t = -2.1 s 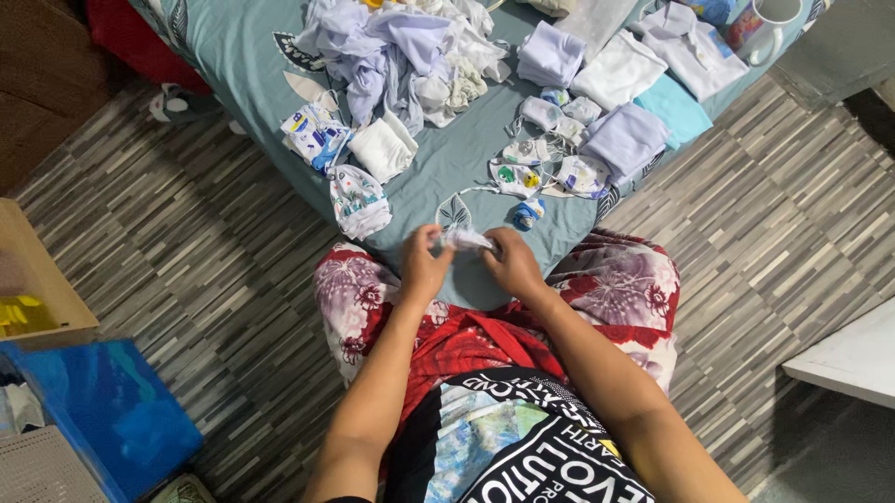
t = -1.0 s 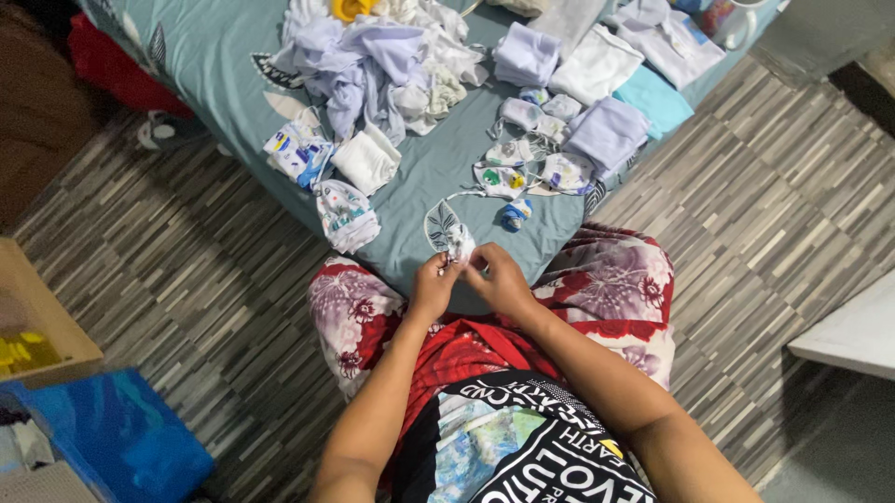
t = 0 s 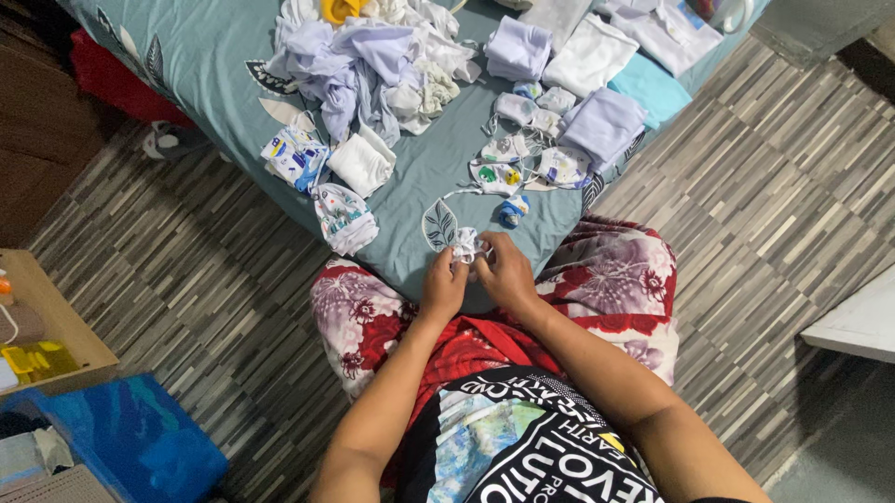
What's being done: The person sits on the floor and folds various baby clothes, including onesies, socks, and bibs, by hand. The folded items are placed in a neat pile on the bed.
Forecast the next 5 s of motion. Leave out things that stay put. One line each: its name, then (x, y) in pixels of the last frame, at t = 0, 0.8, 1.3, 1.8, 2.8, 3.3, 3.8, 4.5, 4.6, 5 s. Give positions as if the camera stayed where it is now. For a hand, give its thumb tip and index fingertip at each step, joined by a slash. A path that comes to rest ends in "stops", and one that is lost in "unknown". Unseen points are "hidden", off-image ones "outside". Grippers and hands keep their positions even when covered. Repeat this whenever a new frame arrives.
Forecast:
white baby mittens with yellow patch: (467, 246) (470, 262) (461, 257) (463, 258) (466, 263) (458, 247) (474, 238) (472, 230) (474, 233) (489, 236)
left hand: (461, 259)/(460, 252) (460, 264)/(464, 254) (454, 256)/(464, 249) (455, 253)/(463, 247) (460, 257)/(471, 252) (439, 241)/(453, 233) (453, 244)/(469, 229) (471, 244)/(468, 228) (468, 245)/(469, 228) (477, 250)/(482, 237)
right hand: (476, 258)/(481, 240) (482, 251)/(475, 251) (476, 262)/(474, 250) (471, 275)/(471, 253) (476, 283)/(479, 268) (464, 282)/(468, 271) (482, 266)/(488, 246) (480, 269)/(488, 262) (477, 272)/(486, 265) (497, 251)/(501, 234)

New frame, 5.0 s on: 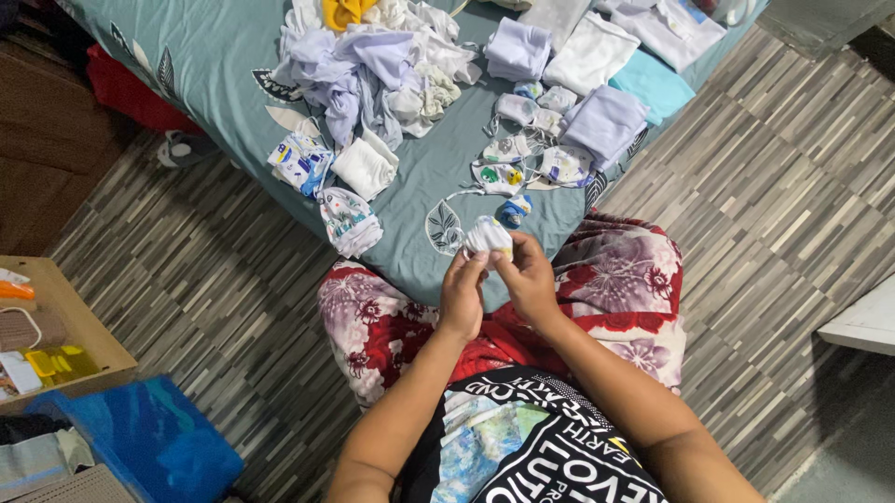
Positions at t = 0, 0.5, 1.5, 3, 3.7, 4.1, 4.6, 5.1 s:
white baby mittens with yellow patch: (488, 239) (485, 259) (484, 279) (494, 281) (497, 264) (486, 233) (495, 143) (497, 134)
left hand: (477, 253)/(482, 241) (478, 261)/(473, 244) (478, 288)/(466, 275) (486, 293)/(479, 266) (482, 259)/(479, 237) (471, 236)/(465, 217) (482, 150)/(474, 136) (484, 156)/(455, 137)
right hand: (496, 254)/(500, 237) (501, 263)/(498, 248) (502, 298)/(506, 282) (509, 294)/(511, 281) (509, 264)/(508, 264) (536, 232)/(534, 234) (527, 227)/(530, 228) (525, 229)/(529, 230)

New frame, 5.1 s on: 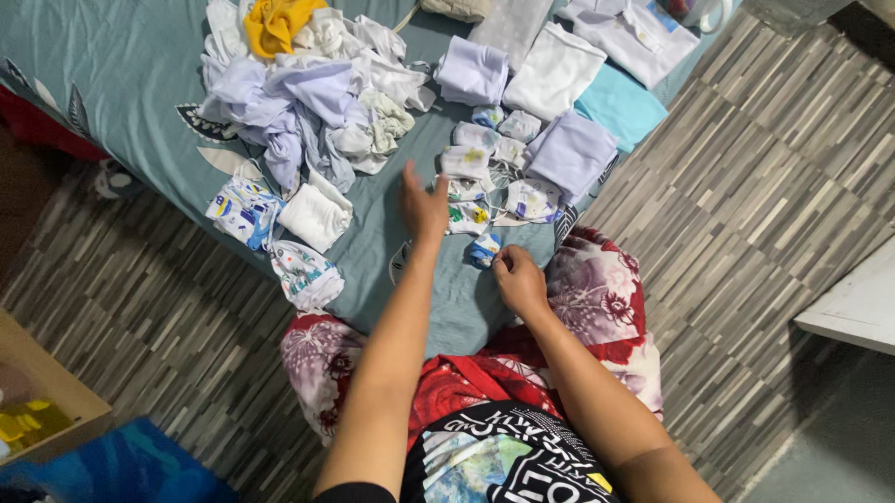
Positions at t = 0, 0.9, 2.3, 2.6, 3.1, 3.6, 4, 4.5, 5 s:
baby mitten with yellow and green print: (468, 218) (436, 286) (400, 284) (428, 298) (437, 309) (441, 290) (442, 285) (442, 288) (445, 281)
baby mitten with gray and green print: (467, 189) (439, 266) (391, 259) (391, 259) (391, 259) (401, 260) (408, 260) (411, 269) (411, 269)
left hand: (449, 178)/(415, 160) (425, 273)/(420, 260) (397, 285)/(376, 258) (433, 303)/(415, 263) (438, 297)/(442, 273) (416, 284)/(408, 262) (422, 271)/(419, 259) (390, 182)/(383, 164) (419, 265)/(415, 255)
right hand: (497, 260)/(502, 259) (497, 259)/(507, 239) (478, 276)/(471, 243) (471, 281)/(470, 253) (459, 309)/(453, 274) (463, 298)/(462, 269) (458, 300)/(453, 281) (458, 300)/(455, 286) (458, 293)/(456, 275)

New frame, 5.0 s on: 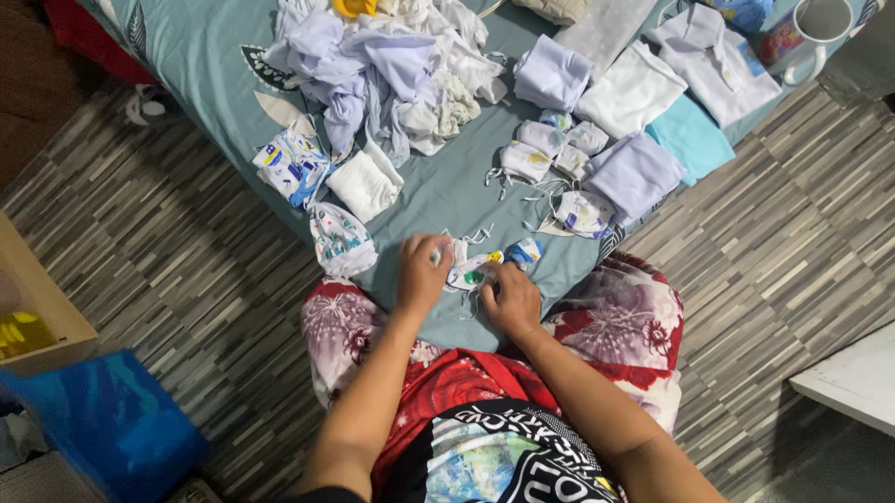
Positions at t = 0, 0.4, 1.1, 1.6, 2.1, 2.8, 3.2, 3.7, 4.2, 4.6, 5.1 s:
baby mitten with yellow and green print: (475, 271) (486, 271) (471, 301) (464, 315) (467, 314) (465, 312) (480, 296) (487, 288) (488, 283) (495, 281) (489, 285)
baby mitten with gray and green print: (454, 250) (454, 250) (454, 250) (442, 250) (441, 249) (445, 252) (446, 253) (442, 265) stops
rolled blue patterned baby socks: (523, 253) (523, 253) (523, 253) (523, 253) (514, 253) (529, 206) stops
left hand: (452, 251)/(451, 240) (474, 299)/(476, 274) (463, 289)/(466, 279) (445, 269)/(443, 257) (441, 266)/(438, 259) (450, 279)/(449, 266) (449, 270)/(446, 260) (429, 259)/(436, 257) (487, 310)/(484, 292) (492, 293)/(493, 286) (480, 278)/(480, 284)
right hand: (486, 285)/(487, 267) (499, 283)/(497, 262) (481, 305)/(489, 289) (480, 313)/(482, 286) (518, 258)/(514, 239) (471, 303)/(474, 286) (490, 295)/(498, 281) (498, 284)/(506, 270) (511, 284)/(504, 262) (510, 284)/(507, 264) (492, 286)/(493, 280)

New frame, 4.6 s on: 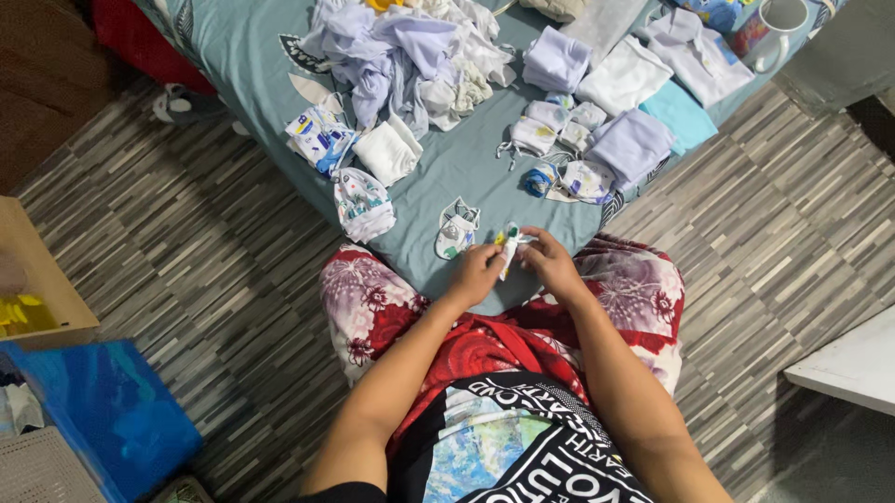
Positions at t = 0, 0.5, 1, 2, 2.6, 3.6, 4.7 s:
baby mitten with gray and green print: (454, 236) (454, 236) (454, 236) (489, 253) (484, 256) (457, 224) (457, 224)
left hand: (505, 257)/(506, 253) (493, 247)/(492, 255) (492, 242)/(485, 244) (486, 247)/(492, 242) (482, 248)/(482, 246) (489, 263)/(486, 241) (490, 259)/(479, 254)
right hand: (522, 247)/(519, 231) (505, 252)/(505, 247) (517, 241)/(520, 248) (505, 250)/(510, 248) (511, 251)/(511, 248) (515, 258)/(515, 239) (514, 251)/(517, 226)

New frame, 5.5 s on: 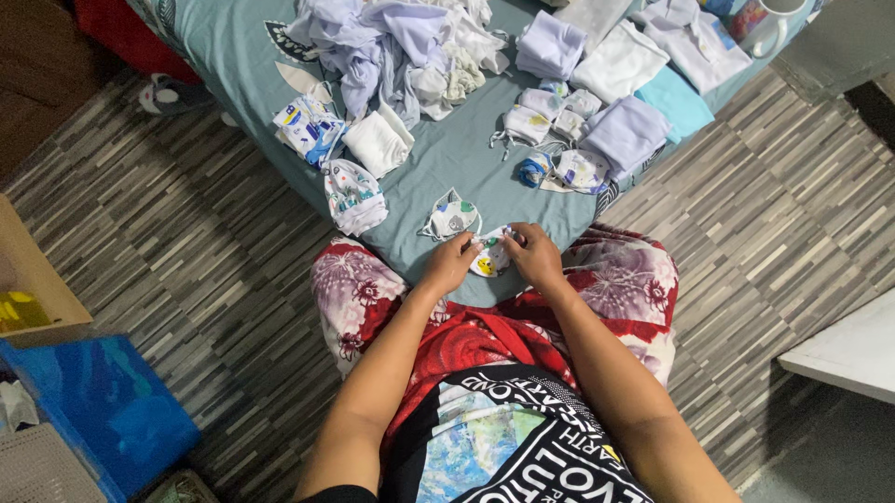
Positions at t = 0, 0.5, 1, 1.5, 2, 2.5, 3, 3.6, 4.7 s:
baby mitten with gray and green print: (450, 218) (450, 218) (456, 213) (450, 222) (451, 223) (449, 210) (439, 220) (439, 220) (458, 244)
left hand: (480, 248)/(474, 243) (483, 249)/(478, 247) (458, 240)/(457, 222) (438, 224)/(442, 225) (441, 224)/(447, 225) (451, 238)/(451, 215) (483, 262)/(475, 227) (485, 254)/(480, 239) (437, 234)/(438, 228)
right hand: (505, 239)/(511, 231) (508, 236)/(509, 234) (507, 244)/(511, 234) (507, 245)/(510, 235) (506, 244)/(509, 232) (507, 245)/(511, 235) (506, 248)/(510, 235) (500, 249)/(508, 231) (490, 235)/(487, 229)

